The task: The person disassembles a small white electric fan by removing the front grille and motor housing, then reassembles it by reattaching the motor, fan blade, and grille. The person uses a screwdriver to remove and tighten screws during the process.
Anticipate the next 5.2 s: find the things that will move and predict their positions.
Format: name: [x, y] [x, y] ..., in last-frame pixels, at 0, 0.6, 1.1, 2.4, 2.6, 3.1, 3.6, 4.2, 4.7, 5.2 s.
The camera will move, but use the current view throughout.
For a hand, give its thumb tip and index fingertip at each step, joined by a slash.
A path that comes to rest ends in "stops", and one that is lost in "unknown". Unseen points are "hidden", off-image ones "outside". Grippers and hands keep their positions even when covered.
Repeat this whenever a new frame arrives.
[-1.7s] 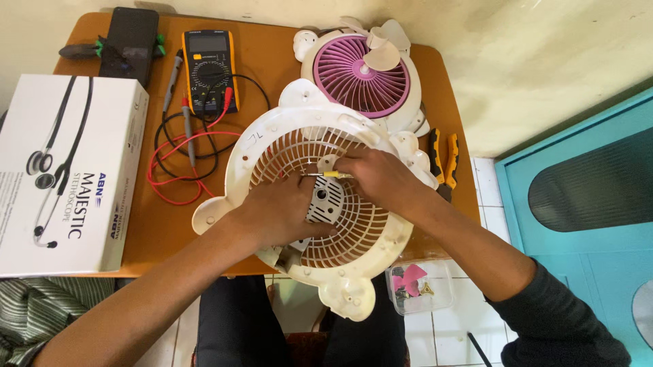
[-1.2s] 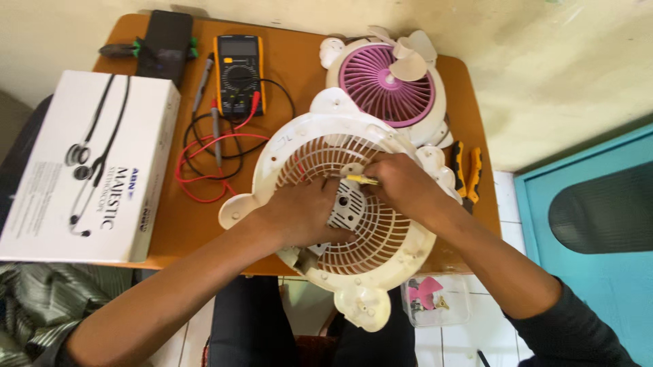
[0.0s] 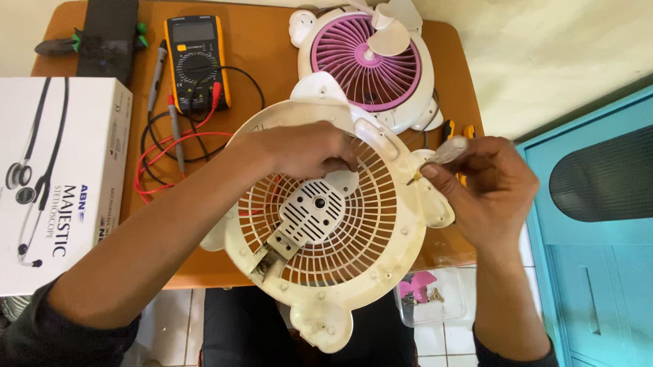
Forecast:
clear and yellow screwdriver: [437, 160] [374, 162] [371, 166] [365, 165] [350, 175] [358, 170] [356, 172] [353, 167] stops
left hand: [339, 176]/[351, 173] [333, 185]/[352, 184] [339, 184]/[352, 179] [342, 187]/[343, 179] [338, 186]/[349, 170] [339, 186]/[343, 178] [344, 188]/[353, 170] [336, 173]/[337, 163] [337, 175]/[340, 163] [337, 173]/[335, 170]
right hand: [427, 166]/[451, 148] [380, 165]/[396, 141] [380, 167]/[389, 146] [355, 163]/[381, 157] [339, 186]/[356, 176] [348, 179]/[372, 177] [357, 176]/[367, 173] [351, 170]/[367, 171] [350, 166]/[372, 170] [359, 167]/[369, 166]

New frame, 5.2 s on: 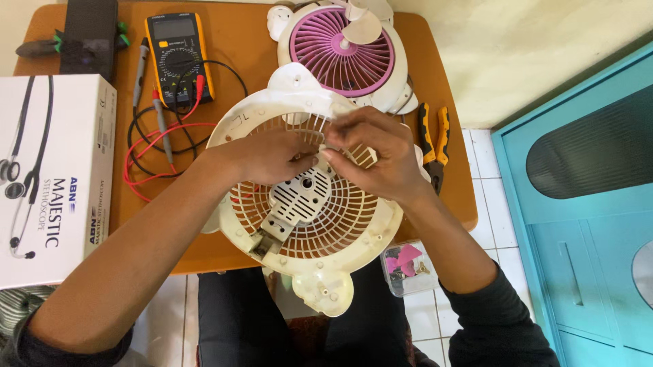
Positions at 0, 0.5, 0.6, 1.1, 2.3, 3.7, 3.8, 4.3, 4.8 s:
clear and yellow screwdriver: [325, 149] [327, 147] [334, 148] [340, 151] [326, 136] [315, 132] [314, 135] [318, 135] [308, 133]
left hand: [313, 162]/[313, 160] [310, 159]/[307, 164] [310, 158]/[310, 161] [310, 161]/[308, 165] [298, 160]/[314, 150] stops
right hand: [332, 153]/[341, 150] [329, 154]/[348, 149] [338, 151]/[349, 148] [334, 148]/[358, 144] [329, 131]/[354, 129] [329, 129]/[329, 125] [325, 132]/[318, 130] [310, 128]/[329, 125] [312, 132]/[316, 123]

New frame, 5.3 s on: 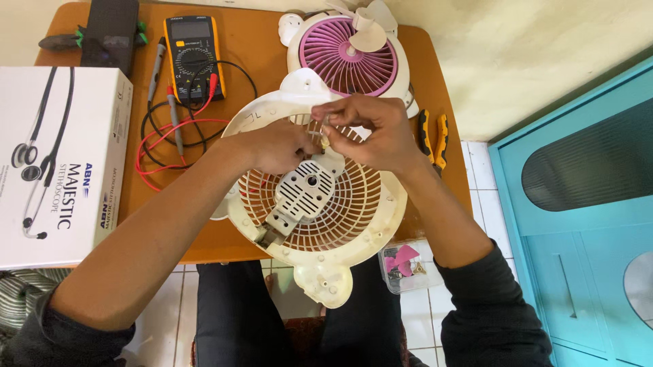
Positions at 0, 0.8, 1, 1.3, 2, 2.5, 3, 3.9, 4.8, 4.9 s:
white fan rear housing with motor: [311, 181] [312, 180] [312, 180] [314, 179] [311, 179] [309, 180] [310, 179] [318, 175] [309, 153] [309, 153]
clear and yellow screwdriver: [325, 134] [333, 129] [325, 131] [328, 130] [332, 130] [328, 131] [330, 131] [334, 124] [257, 2] outside
white three-blade fan propeller: [364, 23] [364, 23] [364, 23] [364, 23] [364, 23] [364, 23] [364, 23] [364, 23] outside outside
left hand: [299, 164]/[318, 161] [295, 163]/[315, 162] [296, 162]/[314, 162] [294, 162]/[311, 160] [295, 162]/[316, 160] [298, 165]/[314, 162] [300, 170]/[313, 164] [310, 150]/[323, 143] [261, 14]/[281, 5] outside
right hand: [327, 131]/[345, 131] [327, 114]/[352, 115] [327, 127]/[339, 116] [324, 119]/[348, 121] [332, 116]/[358, 113] [327, 117]/[348, 117] [332, 122]/[347, 117] [327, 93]/[355, 97] outside outside

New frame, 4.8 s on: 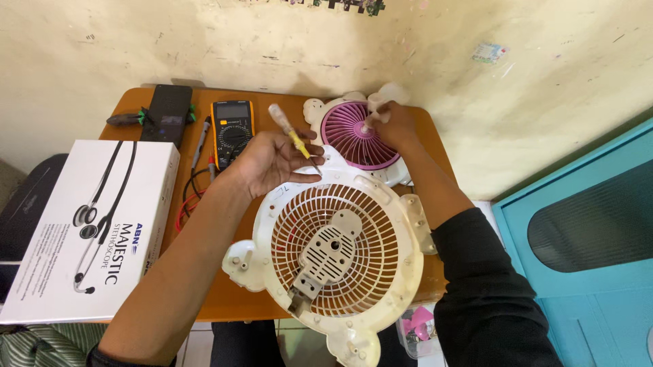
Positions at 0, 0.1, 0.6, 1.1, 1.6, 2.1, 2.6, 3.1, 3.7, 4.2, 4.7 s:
clear and yellow screwdriver: [292, 135] [290, 130] [297, 223] [315, 256] [306, 243] [295, 226] [302, 237] [308, 247] [307, 242] [329, 253] [327, 242]
white three-blade fan propeller: [380, 110] [386, 97] [335, 260] [332, 277] [322, 272] [313, 268] [316, 277] [316, 276] [321, 269] [330, 279] [333, 272]
left hand: [294, 144]/[311, 136] [293, 129]/[303, 134] [315, 254]/[316, 229] [316, 277]/[321, 258] [300, 259]/[317, 244] [303, 245]/[314, 233] [309, 262]/[312, 244] [313, 267]/[317, 247] [315, 267]/[315, 245] [331, 276]/[326, 257] [335, 278]/[334, 259]
right hand: [372, 115]/[381, 104] [385, 106]/[386, 101] [372, 246]/[364, 231] [368, 264]/[360, 246] [358, 259]/[349, 245] [340, 237]/[330, 248] [348, 273]/[330, 262] [351, 280]/[339, 264] [354, 273]/[344, 258] [340, 264]/[342, 240] [341, 258]/[341, 249]

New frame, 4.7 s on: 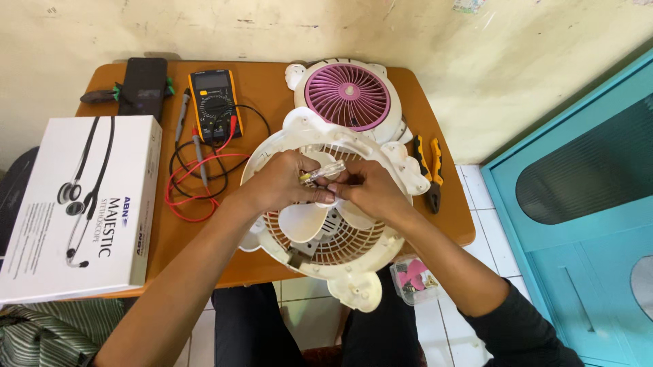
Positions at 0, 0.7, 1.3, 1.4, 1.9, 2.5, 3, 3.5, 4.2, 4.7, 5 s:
white fan rear housing with motor: [326, 202] [320, 205] [308, 209] [308, 214] [305, 187] [294, 178] [255, 166] [281, 150] stops
clear and yellow screwdriver: [319, 172] [320, 188] [304, 181] [307, 184] [292, 158] [193, 153] [166, 208] [157, 224] [103, 159] [163, 195] [169, 189]
white three-blade fan propeller: [326, 199] [326, 206] [310, 207] [311, 212] [309, 188] [282, 168] [282, 168] [282, 168] [282, 168] [282, 168] hidden
pink and white front fan grille: [348, 96] [348, 96] [348, 96] [348, 96] [348, 96] [348, 96] [348, 96] [344, 56] outside [270, 250] [273, 232]
left hand: [329, 204]/[327, 189] [326, 211]/[318, 177] [310, 207]/[305, 196] [309, 211]/[306, 194] [309, 182]/[293, 149] [229, 176]/[226, 158] [199, 193]/[177, 176] [172, 201]/[151, 188] [133, 130]/[138, 125] [205, 192]/[171, 146] [211, 195]/[185, 161]
right hand: [334, 190]/[334, 183] [325, 193]/[327, 174] [321, 203]/[313, 189] [319, 210]/[307, 203] [322, 188]/[333, 145] [383, 151]/[390, 117] [393, 73]/[393, 62] [379, 60]/[396, 45] outside [403, 166]/[405, 123] [379, 169]/[395, 116]

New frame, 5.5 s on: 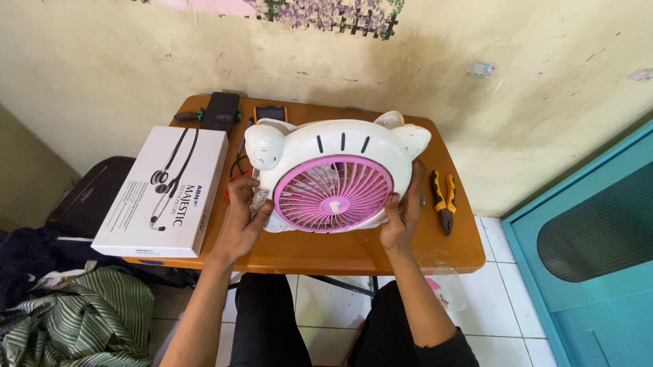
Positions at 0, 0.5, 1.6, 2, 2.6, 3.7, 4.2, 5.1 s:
clear and yellow screwdriver: [256, 202] [266, 209] [268, 220] [271, 222] [266, 221] [249, 253] [227, 188] [215, 176]
pink and white front fan grille: [333, 194] [339, 196] [327, 186] [329, 185] [325, 185] [320, 195] [330, 214] [302, 198]
left hand: [271, 203]/[254, 182] [285, 210]/[255, 176] [282, 223]/[255, 175] [273, 225]/[265, 193] [268, 223]/[259, 196] [263, 244]/[259, 231] [242, 203]/[249, 171] [247, 187]/[243, 171]
right hand: [395, 195]/[412, 160] [400, 191]/[411, 168] [357, 222]/[402, 173] [360, 218]/[403, 178] [362, 216]/[391, 184] [401, 213]/[407, 196] [357, 126]/[351, 79] [387, 148]/[407, 116]

